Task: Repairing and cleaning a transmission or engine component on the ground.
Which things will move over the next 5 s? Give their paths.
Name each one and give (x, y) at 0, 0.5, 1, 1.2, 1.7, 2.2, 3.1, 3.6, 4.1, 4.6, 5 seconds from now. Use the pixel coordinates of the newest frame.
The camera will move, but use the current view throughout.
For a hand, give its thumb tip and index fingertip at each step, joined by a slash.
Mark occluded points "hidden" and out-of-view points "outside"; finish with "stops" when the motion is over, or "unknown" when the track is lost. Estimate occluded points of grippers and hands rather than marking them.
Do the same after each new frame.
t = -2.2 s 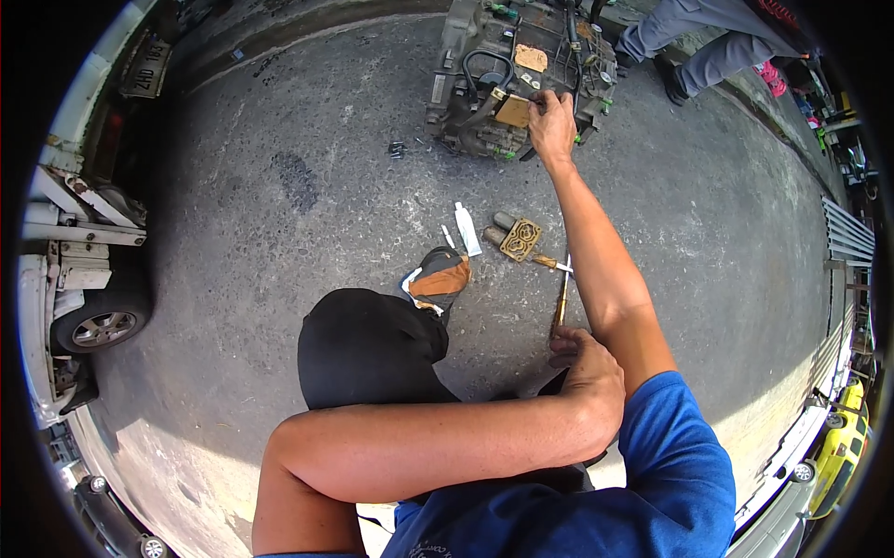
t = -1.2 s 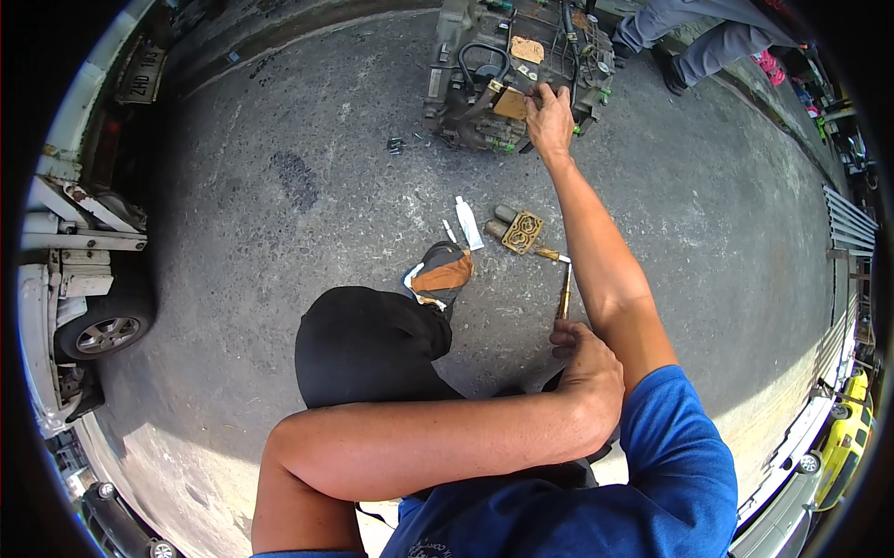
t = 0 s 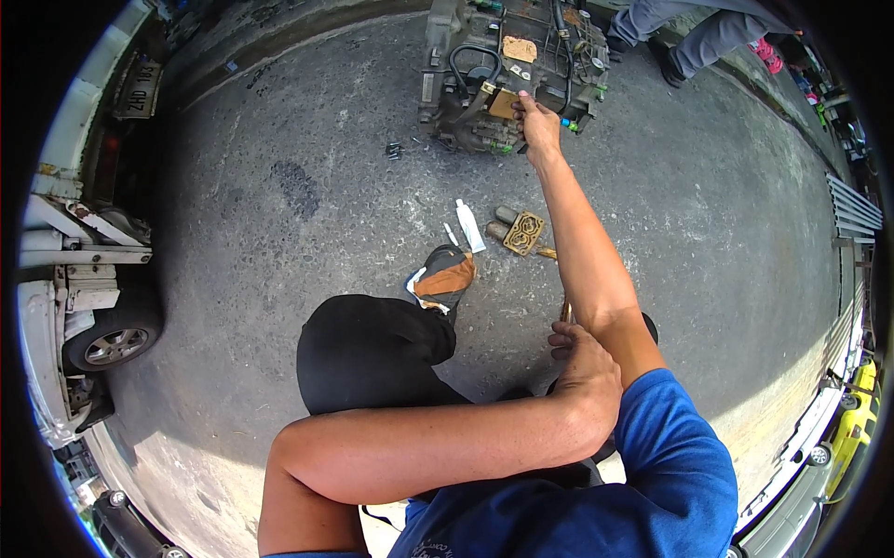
small tan cardboard piece: (504, 105) (502, 106) (509, 103) (507, 105) (508, 105) (506, 105) (506, 103) (505, 123) (604, 192) (682, 246) (701, 278)
right hand: (522, 92)/(514, 105) (517, 95)/(510, 100) (516, 106)/(509, 113) (527, 96)/(521, 104) (534, 94)/(526, 102) (523, 104)/(521, 108) (517, 103)/(509, 107) (512, 137)/(505, 142) (613, 210)/(614, 208) (700, 257)/(694, 255) (717, 288)/(722, 285)

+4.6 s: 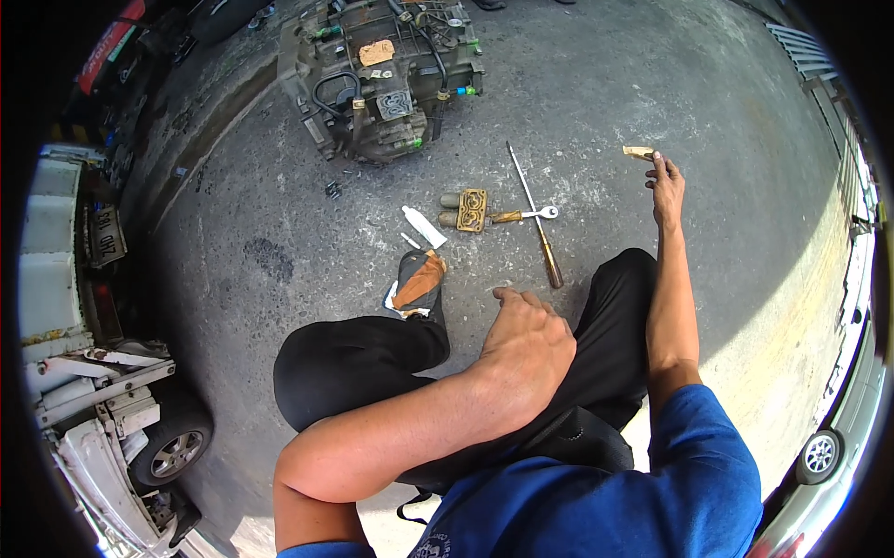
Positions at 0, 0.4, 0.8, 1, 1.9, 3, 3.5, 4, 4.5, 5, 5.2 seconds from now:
small tan cardboard piece: (638, 152) (675, 175) (697, 215) (697, 222) stops
gray, orange and white patchwork rag: (418, 282) (418, 282) (418, 282) (418, 282) (460, 240) (608, 279) (620, 353) (621, 380) (604, 330) (444, 192) (454, 178)
left hand: (531, 354)/(533, 335) (520, 355)/(528, 337) (512, 346)/(508, 316) (477, 287)/(458, 272) (457, 236)/(458, 220) (419, 125)/(382, 90) (511, 142)/(497, 112) (496, 173)/(484, 183) (371, 248)/(403, 259) (374, 186)/(404, 164) (282, 105)/(303, 88)
right hand: (656, 154)/(650, 155) (692, 178)/(697, 173) (719, 206)/(716, 206) (649, 193)/(649, 179) (457, 211)/(457, 210) (623, 250)/(616, 247) (647, 331)/(638, 326) (647, 363)/(642, 354) (630, 306)/(626, 300) (435, 156)/(438, 147) (460, 137)/(445, 144)

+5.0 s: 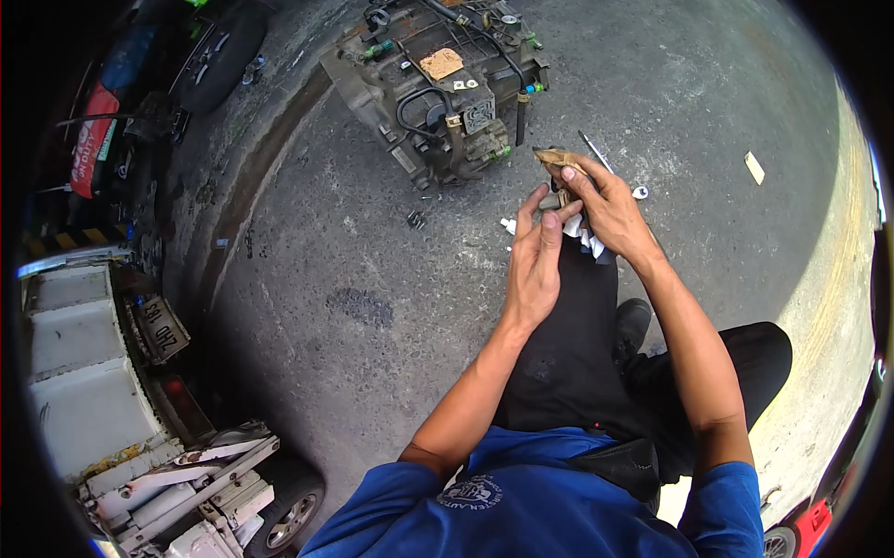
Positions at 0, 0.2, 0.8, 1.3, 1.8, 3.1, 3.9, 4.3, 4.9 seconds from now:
gray, orange and white patchwork rag: (571, 199) (570, 182) (519, 154) (484, 130) (486, 129) (514, 167) (538, 206) (522, 211) (520, 217)
left hand: (548, 210)/(549, 179) (404, 131)/(405, 109) (362, 50)/(330, 54) (364, 50)/(333, 50) (365, 49)/(334, 49) (367, 48)/(333, 52) (503, 196)/(502, 199) (497, 203)/(489, 191) (497, 195)/(478, 192)
right hand: (573, 165)/(560, 154) (567, 139)/(547, 148) (518, 135)/(506, 142) (495, 113)/(490, 123) (479, 119)/(484, 120) (502, 139)/(495, 141) (552, 183)/(541, 181) (517, 185)/(519, 171) (511, 179)/(500, 180)

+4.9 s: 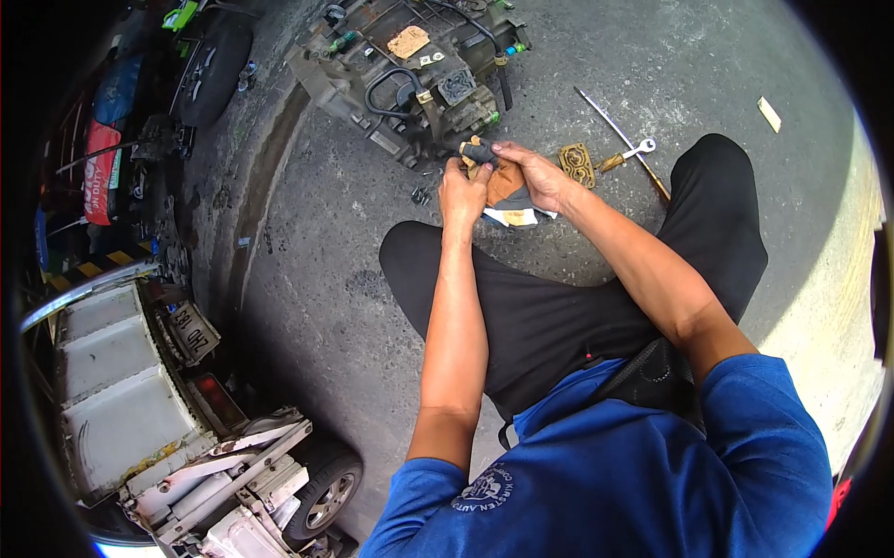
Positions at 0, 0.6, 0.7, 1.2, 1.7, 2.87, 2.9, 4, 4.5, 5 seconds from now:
gray, orange and white patchwork rag: (503, 184) (487, 127) (481, 123) (462, 123) (452, 120) (472, 127) (472, 127) (467, 146) (464, 141) (474, 153)
left hand: (487, 164)/(470, 162) (310, 44)/(284, 46) (323, 42)/(296, 44) (323, 44)/(298, 50) unknown
right hand: (496, 145)/(487, 148) (495, 87)/(495, 86) (487, 79)/(490, 77) (471, 82)/(479, 73) (456, 85)/(463, 69) (464, 114)/(454, 100) (469, 115)/(460, 100) (465, 115)/(464, 101) (472, 101)/(474, 94) (475, 116)/(472, 108)

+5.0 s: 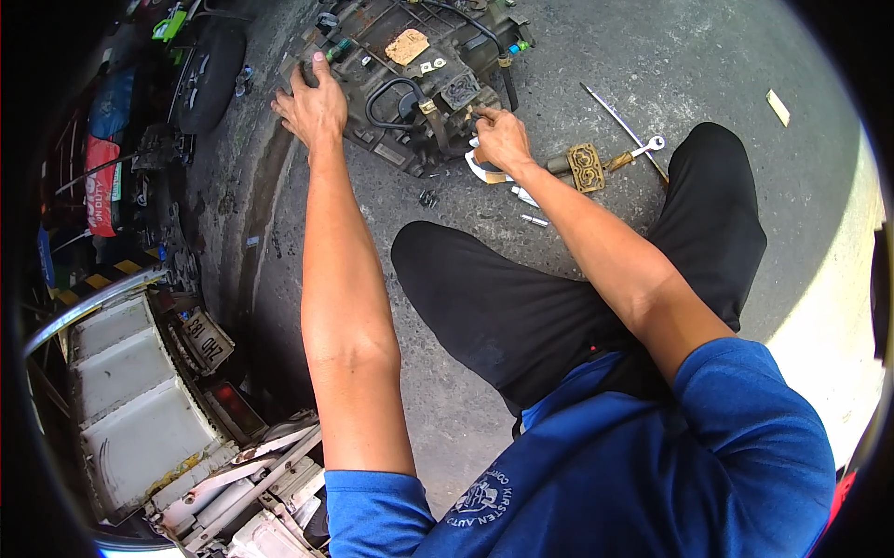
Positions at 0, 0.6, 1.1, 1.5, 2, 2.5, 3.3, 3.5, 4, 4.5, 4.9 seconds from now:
gray, orange and white patchwork rag: (481, 158) (472, 142) (485, 154) (471, 139) (477, 142) (534, 145) (659, 195) (664, 203) (684, 211) (685, 212) (676, 198)
left hand: (321, 55)/(294, 65) (321, 54)/(295, 66) (322, 54)/(295, 66) (321, 55)/(295, 67) (321, 55)/(295, 66) (319, 54)/(293, 67) (498, 121)/(503, 120) (475, 109)/(479, 107) (469, 95)/(475, 97) (485, 95)/(490, 97) (552, 129)/(545, 144)
right hand: (480, 120)/(476, 111) (475, 102)/(475, 96) (468, 125)/(464, 122) (478, 103)/(482, 95) (488, 104)/(487, 96) (510, 122)/(502, 118) (624, 175)/(615, 158) (633, 182)/(625, 168) (655, 189)/(649, 172) (656, 189)/(651, 174) (644, 171)/(640, 159)

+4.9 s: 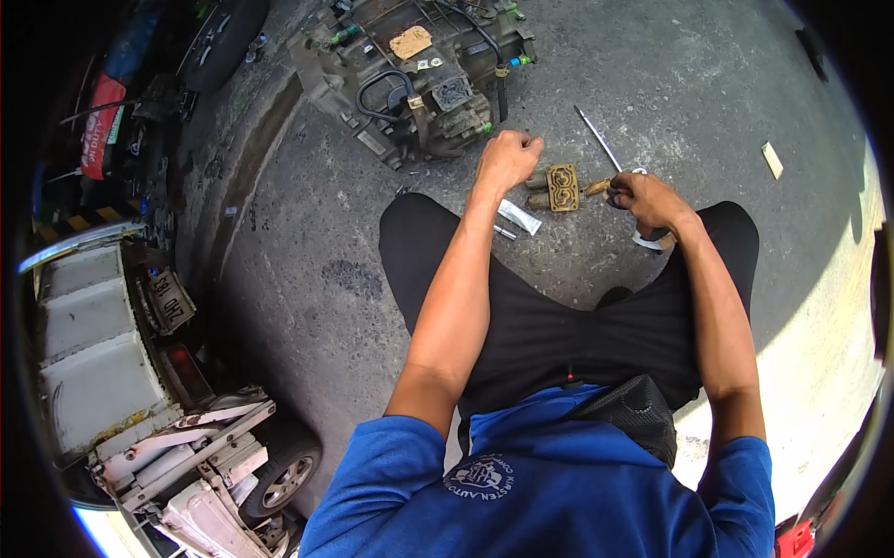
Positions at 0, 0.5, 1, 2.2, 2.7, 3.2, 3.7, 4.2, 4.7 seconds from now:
gray, orange and white patchwork rag: (648, 229) (566, 169) (522, 149) (493, 167) (444, 115) (465, 141) (505, 154) (499, 155) (504, 146)
left hand: (535, 143)/(525, 158) (534, 180)/(522, 160) (495, 134)/(504, 145) (305, 46)/(293, 40) (336, 30)/(308, 28) (337, 29)/(308, 28) (442, 78)/(426, 57) (488, 144)/(488, 139) (460, 133)/(472, 127)
right hand: (620, 198)/(619, 187) (586, 129)/(574, 124) (570, 134)/(591, 122) (488, 126)/(493, 123) (456, 90)/(466, 88) (467, 115)/(475, 103) (508, 120)/(516, 120) (519, 137)/(523, 141) (553, 127)/(560, 121)

